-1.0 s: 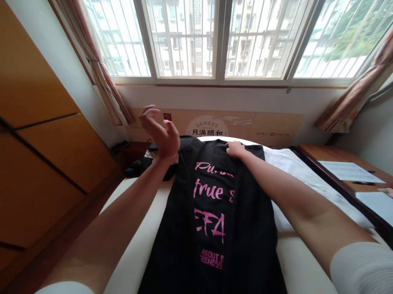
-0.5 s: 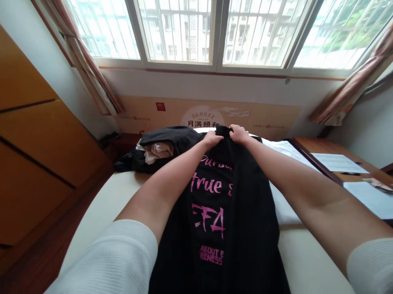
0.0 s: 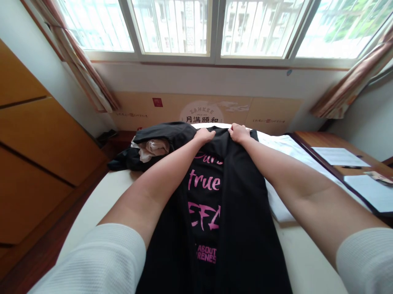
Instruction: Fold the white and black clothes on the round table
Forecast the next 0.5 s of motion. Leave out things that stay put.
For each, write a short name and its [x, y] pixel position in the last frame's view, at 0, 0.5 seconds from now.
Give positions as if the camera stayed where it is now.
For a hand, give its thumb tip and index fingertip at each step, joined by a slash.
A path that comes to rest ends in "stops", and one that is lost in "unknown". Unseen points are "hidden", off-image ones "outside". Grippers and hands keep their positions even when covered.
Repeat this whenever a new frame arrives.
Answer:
left hand: [216, 137]/[210, 137] [208, 140]/[206, 136]
right hand: [229, 129]/[230, 130] [236, 132]/[240, 131]

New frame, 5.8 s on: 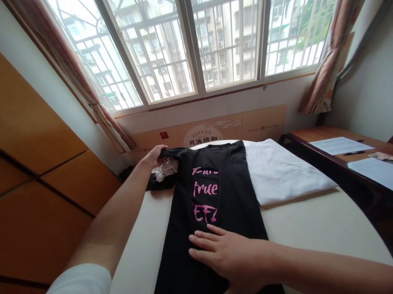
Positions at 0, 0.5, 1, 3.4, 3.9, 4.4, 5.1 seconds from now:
black T-shirt with pink lettering: [212, 204] [224, 204] [232, 198] [226, 214] [226, 212] [232, 205] [228, 205]
left hand: [169, 147]/[166, 148] [224, 133]/[220, 133] [246, 149]/[244, 150] unknown
right hand: outside/[186, 253] outside/[191, 271] [206, 275]/[191, 276] [234, 171]/[232, 156] [233, 149]/[237, 150] [235, 151]/[237, 150] [237, 149]/[238, 149]

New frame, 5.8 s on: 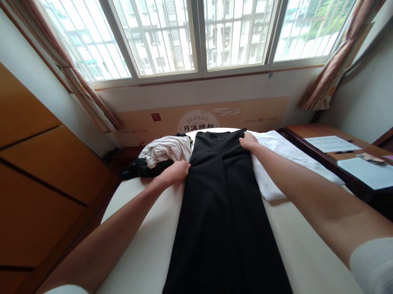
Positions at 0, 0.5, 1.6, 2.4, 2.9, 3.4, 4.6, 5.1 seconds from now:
black T-shirt with pink lettering: [222, 200] [222, 204] [214, 204] [217, 202] [223, 198] [219, 199] [217, 197] [216, 200]
left hand: [190, 165]/[187, 173] [192, 184]/[181, 192] [197, 293]/[188, 272] unknown

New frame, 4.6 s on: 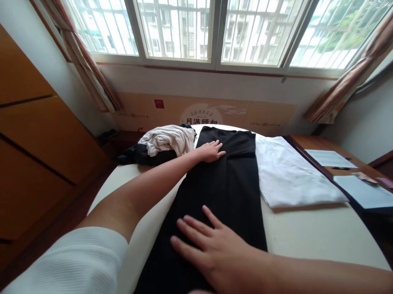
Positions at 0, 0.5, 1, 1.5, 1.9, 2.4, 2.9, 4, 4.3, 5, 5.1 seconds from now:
black T-shirt with pink lettering: [218, 196] [215, 199] [227, 179] [223, 177] [225, 186] [228, 204] [228, 184] [225, 167] [224, 167] [304, 137] [320, 151]
left hand: [224, 151]/[223, 144] [212, 150]/[214, 148] [213, 177]/[212, 173] [208, 178]/[207, 166] [203, 206]/[203, 186] [214, 206]/[205, 173] [201, 143]/[205, 137] [204, 143]/[194, 137] [208, 141]/[205, 143] [280, 102]/[279, 109] [282, 118]/[280, 121]

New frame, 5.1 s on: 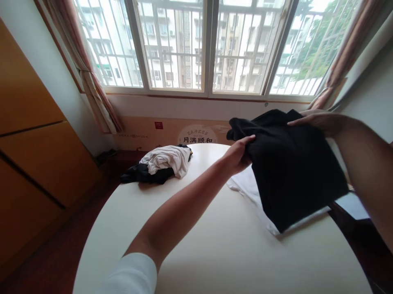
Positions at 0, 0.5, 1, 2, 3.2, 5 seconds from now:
black T-shirt with pink lettering: [290, 165] [272, 182] [271, 177] [266, 182] [286, 177] [286, 177]
crumpled off-white shirt: [166, 160] [166, 160] [166, 160] [166, 160] [164, 162] [254, 193]
left hand: [256, 141]/[257, 143] [236, 167]/[234, 165] [237, 156]/[233, 160] [252, 206]/[248, 189] [179, 165]/[183, 154] unknown
right hand: [285, 128]/[281, 129] [265, 161]/[269, 162] [277, 157]/[279, 161] [255, 162]/[258, 159] [242, 181]/[240, 173] [264, 171]/[265, 171]

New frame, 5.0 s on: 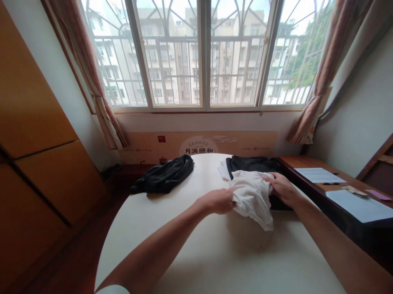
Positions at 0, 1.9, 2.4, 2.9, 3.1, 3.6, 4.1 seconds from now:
crumpled off-white shirt: [252, 196] [235, 201] [234, 200] [234, 194] [231, 186] [226, 190] [232, 190]
right hand: [259, 175]/[261, 175] [259, 178]/[260, 184] [255, 179]/[260, 185] [285, 174]/[287, 175] [284, 174]/[285, 174] [244, 193]/[240, 189] [260, 180]/[255, 174]

